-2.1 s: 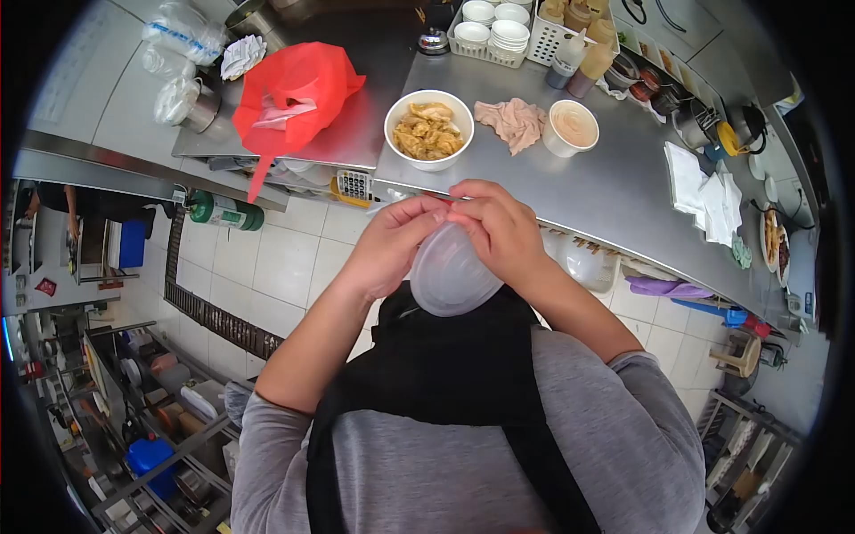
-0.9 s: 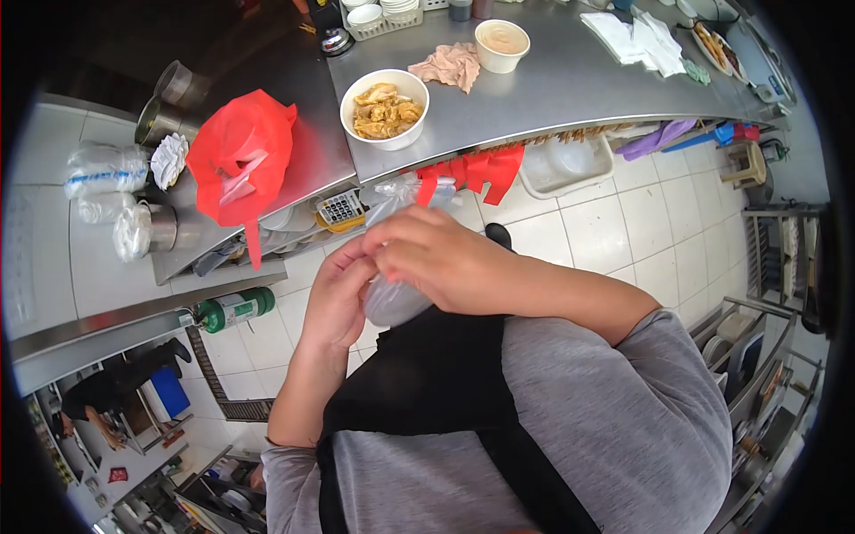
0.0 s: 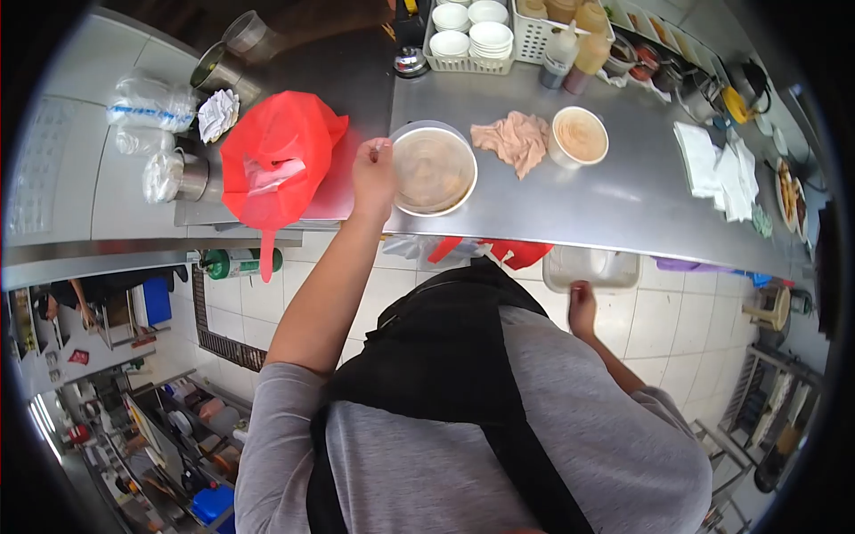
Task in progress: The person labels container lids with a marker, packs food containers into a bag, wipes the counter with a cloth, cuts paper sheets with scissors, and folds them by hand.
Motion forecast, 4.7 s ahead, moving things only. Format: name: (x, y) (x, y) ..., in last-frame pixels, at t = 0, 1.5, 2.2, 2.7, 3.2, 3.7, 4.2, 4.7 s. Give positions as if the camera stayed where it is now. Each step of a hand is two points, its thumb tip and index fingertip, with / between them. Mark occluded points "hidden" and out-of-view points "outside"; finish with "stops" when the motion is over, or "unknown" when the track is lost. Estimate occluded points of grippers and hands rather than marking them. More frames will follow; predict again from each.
clear round plastic lid: (430, 166) (443, 181) (441, 162) (444, 167) (435, 160) stops
strip of clear tape: hidden hidden hidden hidden hidden hidden (378, 137) (402, 157)
strip of clear tape: hidden hidden hidden hidden hidden hidden (489, 97) (470, 151)
left hand: (386, 141)/(389, 142) (417, 136)/(425, 130) (426, 117)/(440, 112) (445, 115)/(459, 122) (396, 18)/(389, 17) (389, 97)/(395, 107) (365, 143)/(364, 151) (390, 156)/(379, 153)
right hand: (570, 288)/(573, 286) (459, 139)/(440, 123) (473, 143)/(468, 119) (477, 144)/(469, 120) (426, 147)/(435, 107) (403, 26)/(418, 39) (507, 81)/(499, 91) (484, 143)/(487, 131)

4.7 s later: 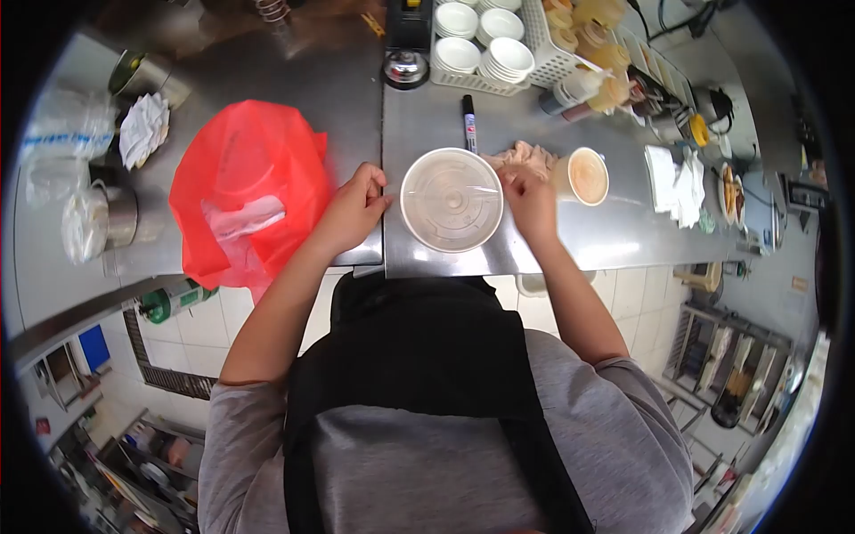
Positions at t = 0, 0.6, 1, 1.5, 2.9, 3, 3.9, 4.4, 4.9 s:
marker pen: (470, 125) (528, 157) (601, 155) (497, 182) (492, 177) (491, 176) (475, 177) (495, 174) (484, 174)
black marker cap: (468, 104) (472, 145) (377, 107) (404, 167) (397, 172) (397, 171) (393, 178) stops
left hand: (398, 194)/(381, 188) (455, 183)/(440, 161) (400, 138)/(375, 133) (433, 187)/(416, 186) (431, 187)/(416, 185) (431, 188)/(415, 185) stops
right hand: (500, 181)/(502, 168) (521, 169)/(512, 155) (627, 166)/(603, 143) (453, 173)/(465, 191) (451, 171)/(468, 184) (445, 178)/(464, 188) (432, 181)/(454, 191) (456, 170)/(475, 188) (448, 176)/(472, 192)

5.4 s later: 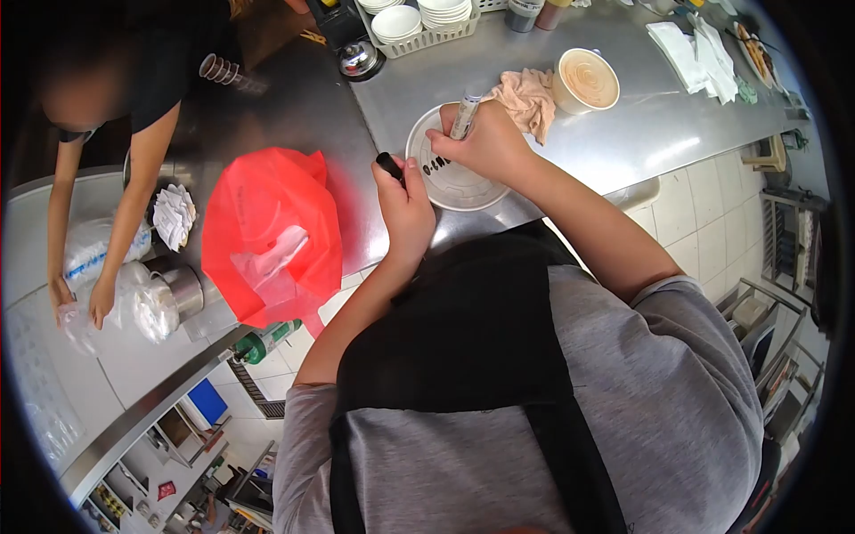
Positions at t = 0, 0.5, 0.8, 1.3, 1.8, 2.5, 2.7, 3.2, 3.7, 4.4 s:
clear round plastic lid: (458, 159) (459, 159) (460, 159) (463, 158) (462, 158) (461, 156) (461, 156) (461, 156) (454, 149) (216, 212)
large white paper bowl of chicken: (458, 162) (458, 162) (458, 162) (458, 162) (458, 162) (458, 162) (458, 162) (458, 162) (431, 166) (213, 220)
marker pen: (464, 120) (468, 113) (469, 113) (474, 104) (469, 103) (479, 135) (482, 173) (471, 70) (449, 77) (419, 88)
black marker cap: (389, 164) (387, 165) (387, 166) (388, 165) (411, 169) (447, 175) (459, 178) (441, 45) (443, 49) (446, 54)
red tote bag: (272, 238) (272, 238) (272, 238) (272, 238) (272, 238) (272, 238) (272, 238) (272, 238) (247, 234) (240, 224)
right hand: (428, 133)/(455, 135) (436, 127)/(460, 129) (441, 122)/(462, 125) (448, 126)/(464, 127) (449, 118)/(469, 120) (428, 179)/(451, 156) (514, 181)/(507, 141) (505, 93)/(496, 77) (500, 132)/(493, 117) (225, 186)/(251, 180)

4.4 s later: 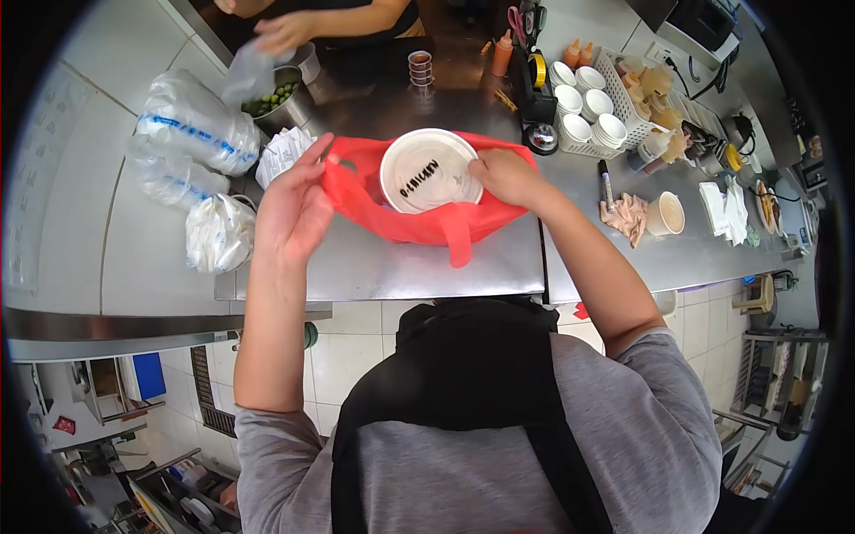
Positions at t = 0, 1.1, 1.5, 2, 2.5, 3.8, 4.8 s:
clear round plastic lid: (432, 174) (506, 244) (506, 235) (523, 232) (534, 243) (551, 231) (551, 231)
large white paper bowl of chicken: (432, 178) (502, 248) (504, 239) (519, 237) (530, 249) (548, 235) (548, 235)
red tote bag: (425, 200) (460, 259) (502, 256) (499, 259) (516, 253) (499, 262) (489, 270)
left hand: (321, 166)/(332, 139) (364, 281)/(384, 223) (439, 268)/(441, 262) (424, 250)/(424, 244) (435, 261)/(448, 233) (427, 277)/(427, 214) (423, 299)/(414, 245)
right hand: (473, 159)/(480, 171) (516, 231)/(507, 215) (519, 227)/(503, 208) (537, 234)/(515, 208) (576, 216)/(561, 205) (424, 260)/(416, 277) (405, 283)/(405, 294)

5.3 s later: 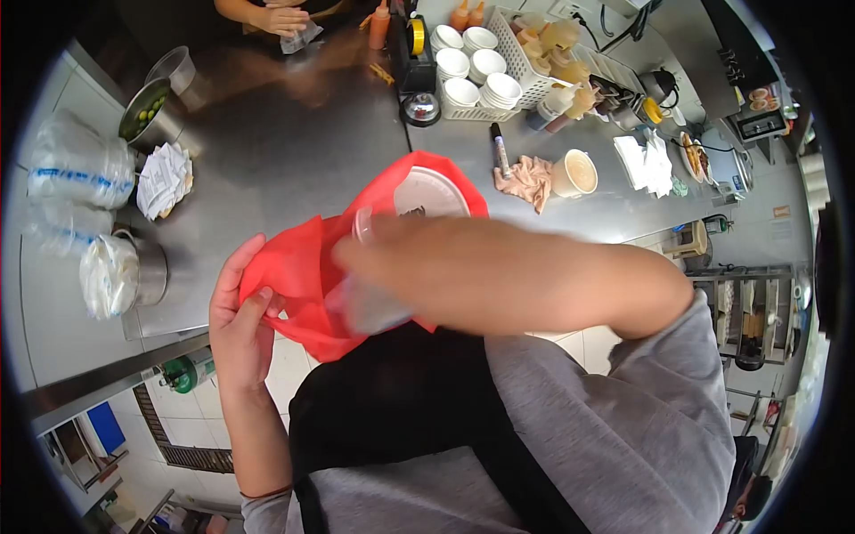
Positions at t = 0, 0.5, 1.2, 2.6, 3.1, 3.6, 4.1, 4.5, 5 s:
red tote bag: (354, 260) (368, 256) (366, 267) (382, 261) (382, 261) (382, 261) (382, 261) (383, 253) (365, 253)
small lidded paper soup cup: (576, 174) (576, 174) (574, 174) (323, 156) (324, 154) (324, 153) (321, 156) (307, 155) (306, 284)
small knotted clear plastic pouch: (367, 296) (473, 162) stops
left hand: (268, 292)/(259, 239) (281, 283)/(269, 230) (278, 303)/(263, 259) (298, 146)/(268, 138) (417, 79)/(398, 66) (278, 135)/(255, 130) (264, 177)/(242, 161) (339, 313)/(334, 288) (255, 319)/(253, 305)
right hand: (412, 296)/(369, 265) (475, 173)/(459, 146) (587, 161)/(590, 173) (420, 56)/(436, 46) (448, 121)/(460, 109) (374, 140)/(373, 124) (336, 145)/(317, 116) (343, 173)/(284, 161) (346, 299)/(263, 285)

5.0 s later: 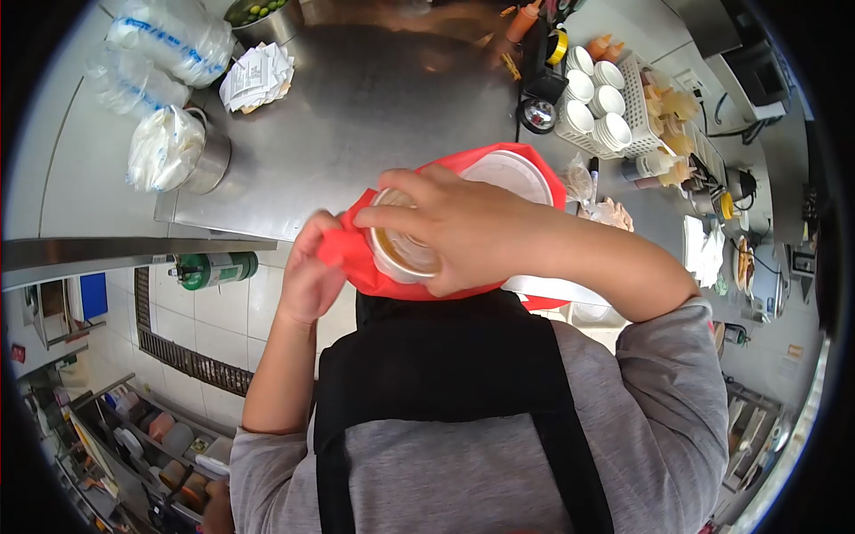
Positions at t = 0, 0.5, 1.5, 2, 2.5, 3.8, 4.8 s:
clear round plastic lid: (508, 183) (508, 183) (508, 183) (508, 183) (508, 183) (438, 123) (356, 70)
large white paper bowl of chicken: (506, 186) (506, 186) (506, 186) (506, 186) (506, 186) (437, 128) (357, 73)
red tote bag: (448, 227) (425, 227) (438, 221) (442, 208) (426, 236) (396, 119) (338, 80)
small lidded paper soup cup: (407, 236) (382, 210) hidden hidden (402, 229) hidden hidden
small knotted clear plastic pouch: (576, 179) (576, 179) (576, 179) (576, 179) (577, 161) hidden hidden
left hand: (336, 250)/(339, 236) (359, 204)/(333, 198) (334, 301)/(332, 226) (345, 224)/(341, 123) (332, 303)/(317, 201) (297, 16)/outside (181, 170)/(175, 156)
right hand: (438, 267)/(364, 221) (387, 243)/(371, 212) (402, 246)/(384, 216) (381, 247)/(366, 223) (586, 177)/(584, 138) (531, 151)/(521, 121) (188, 128)/(198, 116)

